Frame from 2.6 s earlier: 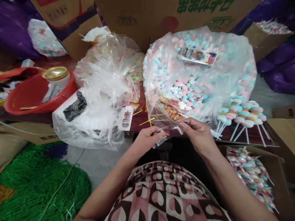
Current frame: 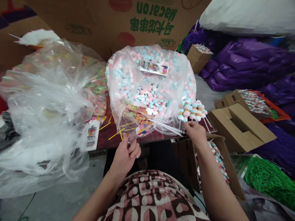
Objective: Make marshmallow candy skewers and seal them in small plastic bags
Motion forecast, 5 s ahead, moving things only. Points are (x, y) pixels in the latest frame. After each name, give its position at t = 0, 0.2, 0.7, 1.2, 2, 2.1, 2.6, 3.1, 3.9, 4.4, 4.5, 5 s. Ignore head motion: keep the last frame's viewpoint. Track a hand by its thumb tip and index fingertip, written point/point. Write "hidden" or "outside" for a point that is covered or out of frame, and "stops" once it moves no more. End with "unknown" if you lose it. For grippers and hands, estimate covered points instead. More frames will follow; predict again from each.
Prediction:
small clear printed candy bag: (137, 133) (137, 136) (133, 138) (139, 141) (133, 142) (134, 142) (136, 144) (134, 145) (122, 136) (125, 131) (123, 130) (122, 137)
pastel marshmallow skewer: (192, 113) (192, 112) (160, 136) (161, 141) (145, 148) (144, 148) (143, 149) (142, 151) (136, 146) (135, 146) (135, 146) (131, 149)
left hand: (129, 131)/(132, 144) (127, 132)/(129, 147) (121, 134)/(127, 146) (128, 135)/(127, 145) (129, 132)/(125, 139) (129, 132)/(124, 140) (131, 136)/(127, 143) (132, 137)/(128, 143) (139, 140)/(142, 135) (142, 143)/(145, 136) (140, 141)/(144, 136) (128, 138)/(131, 127)
right hand: (184, 123)/(185, 127) (194, 121)/(193, 125) (184, 144)/(182, 143) (188, 146)/(187, 145) (171, 151)/(172, 151) (170, 152)/(171, 152) (170, 151)/(169, 152) (166, 153)/(166, 154) (161, 150)/(159, 153) (154, 153)/(153, 160) (153, 154)/(151, 155) (153, 156)/(150, 159)

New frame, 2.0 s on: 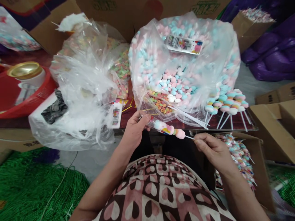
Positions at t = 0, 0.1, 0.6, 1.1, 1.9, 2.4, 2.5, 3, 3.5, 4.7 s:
small clear printed candy bag: (154, 124) (154, 124) (156, 126) (155, 127) (145, 117) (148, 112) (146, 111) (146, 117) (150, 117) (148, 118)
pastel marshmallow skewer: (170, 130) (168, 130) (168, 131) (166, 132) (161, 126) (161, 126) (160, 125) (157, 128) (157, 126) (151, 123)
left hand: (151, 113)/(146, 120) (151, 114)/(145, 121) (153, 119)/(147, 125) (154, 119)/(148, 124) (163, 122)/(164, 119) (165, 126)/(167, 120) (163, 123)/(166, 120) (153, 118)/(154, 108) (163, 122)/(164, 122) (160, 118)/(161, 126)
right hand: (193, 140)/(193, 141) (191, 141)/(192, 141) (191, 139)/(189, 140) (186, 141)/(186, 142) (181, 137)/(178, 139) (174, 138)/(171, 145) (173, 139)/(169, 140) (173, 141)/(167, 144) (170, 140)/(164, 145) (168, 139)/(165, 141)

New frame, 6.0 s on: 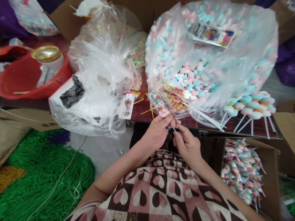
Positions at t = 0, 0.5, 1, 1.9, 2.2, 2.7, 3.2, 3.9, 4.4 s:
small clear printed candy bag: (160, 106) (176, 119) (144, 100) (105, 101) (114, 98) (132, 97) (140, 101) (150, 99) (162, 98)
pastel marshmallow skewer: (161, 107) (175, 122) (144, 102) (106, 102) (114, 99) (132, 99) (140, 102) (150, 100) (162, 99)
gold twist tie: hidden hidden hidden (143, 98) (145, 104) (137, 110) (132, 113) (147, 111) (154, 109)
left hand: (175, 114)/(176, 111) (179, 138)/(173, 147) (144, 113)/(148, 120) (111, 106)/(119, 113) (119, 106)/(126, 112) (134, 108)/(135, 118) (134, 111)/(138, 123) (145, 108)/(148, 119) unknown
right hand: (174, 133)/(171, 125) (178, 125)/(166, 116) (148, 108)/(146, 100) (144, 98)/(144, 99) (145, 100)/(146, 98) (140, 111)/(139, 113) (137, 114)/(139, 116) (150, 110)/(151, 116) (161, 112)/(159, 114)

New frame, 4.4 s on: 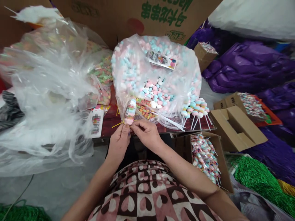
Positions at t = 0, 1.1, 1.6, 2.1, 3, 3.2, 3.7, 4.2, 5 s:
small clear printed candy bag: (130, 112) (131, 141) (137, 153) (185, 149) hidden hidden hidden hidden hidden
pastel marshmallow skewer: (130, 114) (131, 141) (137, 151) (185, 148) hidden hidden hidden hidden hidden
gold twist tie: (124, 124) (127, 128) (137, 131) (182, 141) hidden hidden hidden hidden hidden
dark gray striped cloth: (9, 110) (9, 110) (9, 110) (9, 110) (9, 110) (9, 110) (24, 116) (14, 120) (9, 123)
right hand: (131, 126)/(130, 128) (132, 127)/(130, 130) (139, 129)/(139, 133) (189, 141)/(184, 141) (136, 143)/(130, 142) (99, 145)/(88, 150) outside outside outside

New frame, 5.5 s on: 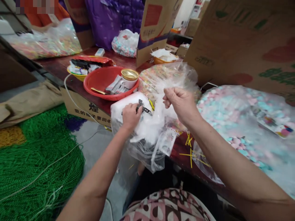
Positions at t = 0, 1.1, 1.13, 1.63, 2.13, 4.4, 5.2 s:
dark gray striped cloth: (137, 107) (153, 119) (153, 119) (153, 119) (139, 110) hidden (147, 105)
small clear printed candy bag: hidden (181, 145) (181, 145) (181, 145) (181, 145) (181, 145) (169, 135)
left hand: (142, 107)/(139, 105) (222, 177)/(220, 179) (223, 178)/(221, 178) (183, 139)/(181, 130) (138, 102)/(136, 108) unknown
right hand: (163, 86)/(163, 99) (219, 183)/(214, 173) (220, 184)/(215, 174) (224, 180)/(216, 170) (205, 178)/(196, 172) (225, 167)/(220, 158) (216, 175)/(209, 170)

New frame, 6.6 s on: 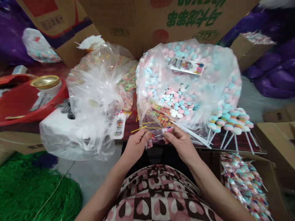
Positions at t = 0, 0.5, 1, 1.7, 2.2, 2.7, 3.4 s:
small clear printed candy bag: (158, 134) (171, 136) (171, 130) (162, 125) (159, 129) (160, 133) (168, 137)
pastel marshmallow skewer: (219, 121) (219, 121) (223, 118) (241, 114) (193, 124) (196, 131) (168, 119)
left hand: (151, 132)/(151, 139) (165, 130)/(161, 139) (165, 128)/(163, 135) (157, 123)/(156, 128) (150, 126)/(151, 132) (151, 129)/(152, 131) (159, 135)/(161, 135)
right hand: (164, 132)/(166, 136) (185, 130)/(185, 143) (214, 130)/(212, 133) (231, 132)/(227, 131) (216, 136)/(210, 134) (220, 140)/(216, 137) (188, 133)/(183, 132)

